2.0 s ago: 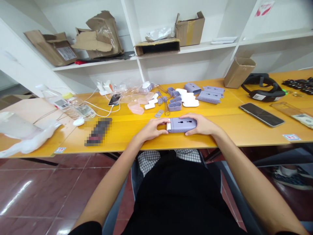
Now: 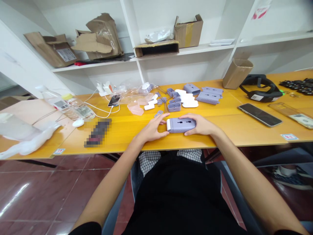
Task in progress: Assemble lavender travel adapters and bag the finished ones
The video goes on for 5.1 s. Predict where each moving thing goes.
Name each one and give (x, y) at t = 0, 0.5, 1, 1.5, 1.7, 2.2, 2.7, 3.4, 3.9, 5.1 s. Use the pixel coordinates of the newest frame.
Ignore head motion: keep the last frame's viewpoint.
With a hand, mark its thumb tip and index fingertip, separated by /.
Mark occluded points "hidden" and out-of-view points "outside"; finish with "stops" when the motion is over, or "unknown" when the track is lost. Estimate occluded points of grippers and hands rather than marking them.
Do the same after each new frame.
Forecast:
translucent pink cap: (137, 111) (137, 111) (137, 111) (137, 111) (137, 111) (137, 111) (137, 111) (137, 111) (137, 111) (159, 119)
left hand: (167, 133)/(170, 116) (162, 128)/(171, 120) (157, 126)/(162, 130) (157, 126)/(165, 127) (158, 126)/(167, 125) (159, 127)/(166, 127) (162, 126)/(164, 119) (163, 126)/(164, 118) (161, 123)/(161, 117) (159, 127)/(159, 114)
right hand: (184, 135)/(178, 119) (184, 135)/(178, 119) (184, 135)/(178, 119) (184, 135)/(178, 119) (184, 135)/(178, 119) (184, 135)/(178, 119) (184, 129)/(181, 113) (193, 119)/(194, 112) (194, 119)/(195, 112) (183, 128)/(183, 114)

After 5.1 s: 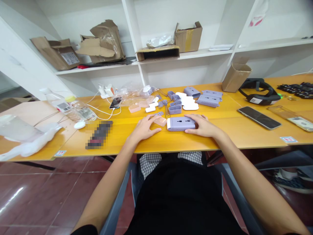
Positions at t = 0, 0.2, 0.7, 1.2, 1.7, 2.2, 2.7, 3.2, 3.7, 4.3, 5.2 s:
translucent pink cap: (160, 121) (159, 122) (162, 127) (165, 128) (166, 128) (165, 129) (167, 128) stops
left hand: (160, 129)/(160, 116) (163, 127)/(161, 118) (162, 133)/(165, 122) (167, 136)/(170, 121) (166, 136)/(170, 120) (164, 136)/(169, 122) (168, 137)/(169, 121) (165, 135)/(166, 121) (165, 129)/(165, 129) stops

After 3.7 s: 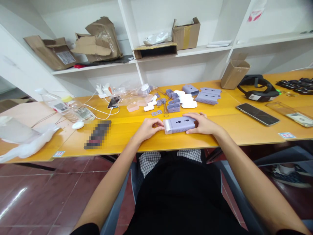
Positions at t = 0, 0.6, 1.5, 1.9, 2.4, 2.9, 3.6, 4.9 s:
lavender adapter body: (181, 124) (181, 124) (180, 124) (178, 122) (178, 122) (178, 122) (173, 124) (174, 126)
translucent pink cap: (167, 127) (167, 127) (167, 127) (165, 124) (165, 124) (165, 124) (161, 124) (162, 128)
white oval cover plate: (189, 104) (189, 104) (189, 104) (189, 104) (189, 104) (189, 104) (189, 104) (185, 114)
left hand: (164, 128)/(163, 127) (164, 129)/(162, 129) (162, 129)/(163, 129) (160, 125)/(159, 119) (159, 125)/(160, 119) (160, 125)/(160, 118) (163, 124)/(165, 116) (168, 136)/(170, 120)
right hand: (185, 132)/(182, 117) (186, 133)/(182, 117) (184, 132)/(180, 116) (195, 125)/(188, 109) (190, 120)/(187, 114) (190, 120)/(187, 114) (187, 123)/(186, 115) (187, 116)/(182, 110)

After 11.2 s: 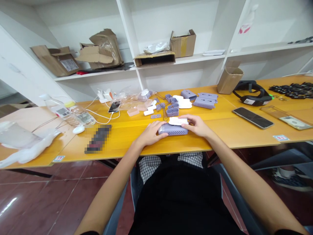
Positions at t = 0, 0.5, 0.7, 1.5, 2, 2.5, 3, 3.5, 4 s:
right hand: (180, 125)/(178, 120) (181, 127)/(182, 121) (182, 127)/(183, 123) (182, 124)/(187, 123) (182, 122)/(186, 123) (180, 123)/(184, 123) (178, 123)/(183, 124) (181, 126)/(183, 127) (179, 127)/(178, 128)

